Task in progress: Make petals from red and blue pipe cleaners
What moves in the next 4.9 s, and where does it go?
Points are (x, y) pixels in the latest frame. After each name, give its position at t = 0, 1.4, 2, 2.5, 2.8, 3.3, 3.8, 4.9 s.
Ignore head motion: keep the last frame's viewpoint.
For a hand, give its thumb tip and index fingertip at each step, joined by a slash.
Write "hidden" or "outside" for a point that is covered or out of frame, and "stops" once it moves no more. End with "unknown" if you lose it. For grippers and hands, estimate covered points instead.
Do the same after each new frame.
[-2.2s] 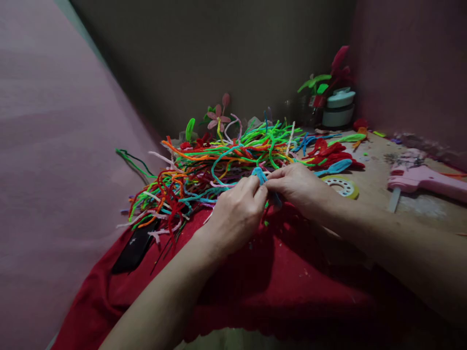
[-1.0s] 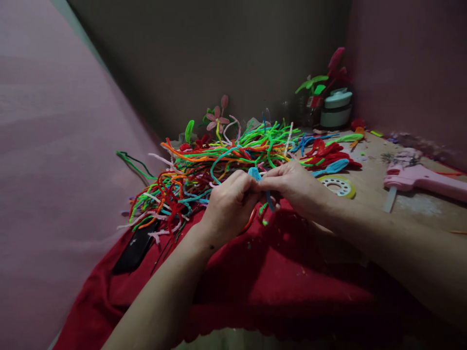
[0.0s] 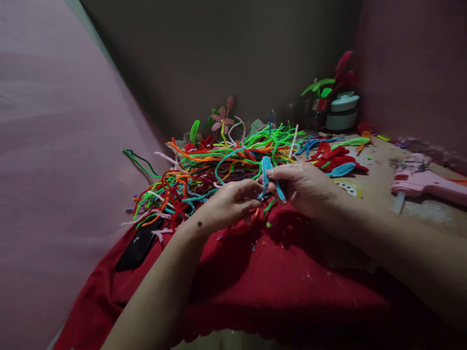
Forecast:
light blue pipe cleaner petal: (267, 171) (265, 179) (252, 177) (253, 177) (255, 181) (257, 179) (271, 183) (260, 174)
left hand: (334, 205)/(335, 196) (338, 196)/(337, 182) (326, 184)/(316, 189) (330, 189)/(319, 190) (331, 190)/(319, 190) (330, 186)/(327, 185) (333, 197)/(330, 200) (334, 188)/(327, 194)
right hand: (333, 171)/(336, 177) (329, 172)/(336, 179) (324, 181)/(332, 189) (326, 175)/(329, 180) (331, 184)/(327, 191) (324, 181)/(332, 184) (327, 172)/(334, 182) (323, 178)/(327, 189)

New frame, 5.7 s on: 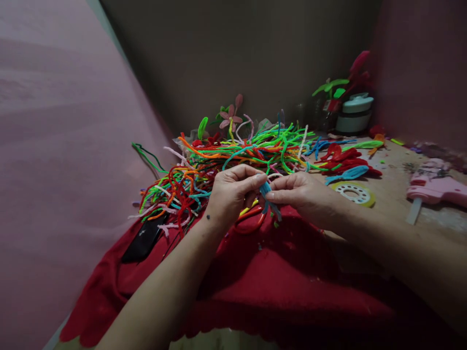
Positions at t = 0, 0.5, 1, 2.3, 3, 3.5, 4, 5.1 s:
light blue pipe cleaner petal: (266, 191) (267, 192) (269, 193) (276, 168) (276, 169) (283, 175) (277, 173) (278, 179)
left hand: (333, 173)/(330, 178) (337, 177)/(330, 182) (334, 180)/(333, 185) (339, 178)/(332, 178) (343, 179)/(338, 180) (338, 186)/(342, 185) (341, 183)/(338, 190) (344, 182)/(338, 192)
right hand: (332, 197)/(334, 204) (334, 203)/(340, 207) (335, 201)/(344, 207) (337, 177)/(345, 186) (342, 177)/(342, 193) (349, 184)/(352, 189) (345, 185)/(346, 190) (343, 168)/(348, 176)

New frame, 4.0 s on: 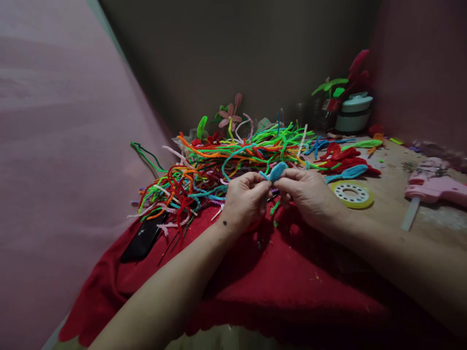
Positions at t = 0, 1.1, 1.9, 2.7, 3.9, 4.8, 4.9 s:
light blue pipe cleaner petal: (277, 172) (277, 178) (274, 175) (274, 178) (279, 173) (271, 178) (272, 180)
right hand: (344, 184)/(346, 190) (343, 167)/(348, 175) (344, 163)/(345, 160) (348, 161)/(351, 171) (339, 171)/(342, 180) (338, 169)/(339, 179) (337, 171)/(337, 177)

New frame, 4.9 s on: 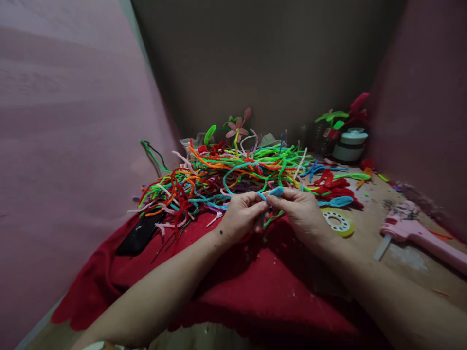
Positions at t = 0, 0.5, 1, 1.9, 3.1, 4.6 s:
light blue pipe cleaner petal: (274, 193) (277, 195) (276, 199) (260, 211) (258, 205) (281, 198)
left hand: (340, 201)/(334, 211) (335, 200)/(330, 206) (330, 196)/(329, 196) (328, 195)/(329, 204) (334, 191)/(336, 196) (339, 206)/(336, 212)
right hand: (333, 195)/(332, 199) (335, 195)/(335, 200) (334, 197)/(339, 205) (323, 209)/(334, 217) (327, 208)/(333, 214) (338, 197)/(336, 202)

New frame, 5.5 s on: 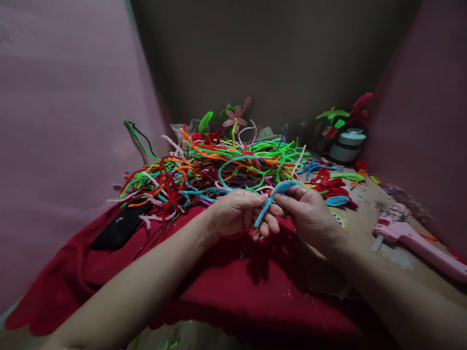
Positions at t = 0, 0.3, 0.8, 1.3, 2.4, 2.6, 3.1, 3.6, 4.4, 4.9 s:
light blue pipe cleaner petal: (282, 189) (283, 187) (286, 181) (286, 147) (347, 182) stops
left hand: (336, 196)/(347, 214) (337, 206)/(334, 214) (337, 205)/(334, 214) (334, 181)/(332, 183) (343, 167)/(340, 169) (307, 165)/(307, 166) (288, 170)/(285, 180) (291, 198)/(292, 200) (291, 180)/(291, 184) (288, 183)/(302, 178)
right hand: (339, 193)/(340, 197) (339, 192)/(341, 198) (339, 191)/(338, 195) (332, 198)/(342, 217) (324, 249)/(342, 255) (324, 255)/(343, 257) (323, 254)/(340, 259) (322, 254)/(338, 260) (320, 252)/(339, 259) (321, 245)/(331, 258)

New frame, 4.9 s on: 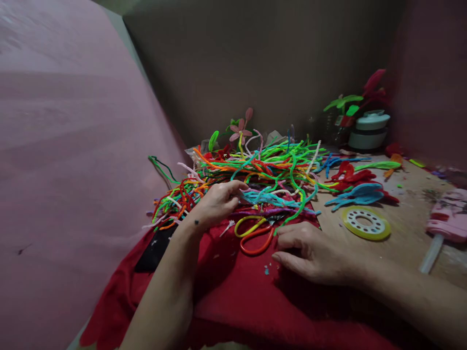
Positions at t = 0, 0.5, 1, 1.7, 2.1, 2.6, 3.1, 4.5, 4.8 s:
long light blue pipe cleaner: hidden hidden (210, 139) (285, 185) (286, 184) (286, 177) (292, 183) (288, 212) (268, 194)
left hand: (302, 198)/(316, 190) (306, 196)/(315, 188) (258, 160)/(255, 150) (346, 205)/(339, 216) (337, 205)/(337, 215) (322, 197)/(323, 202) (343, 198)/(339, 212) (348, 196)/(350, 203) (329, 181)/(332, 190)
right hand: (345, 258)/(358, 273) (330, 216)/(325, 191) (323, 205)/(313, 204) (381, 154)/(367, 164) (387, 155)/(379, 158) (402, 146)/(394, 151) (371, 172)/(361, 164) (349, 207)/(354, 219) (357, 195)/(350, 190)

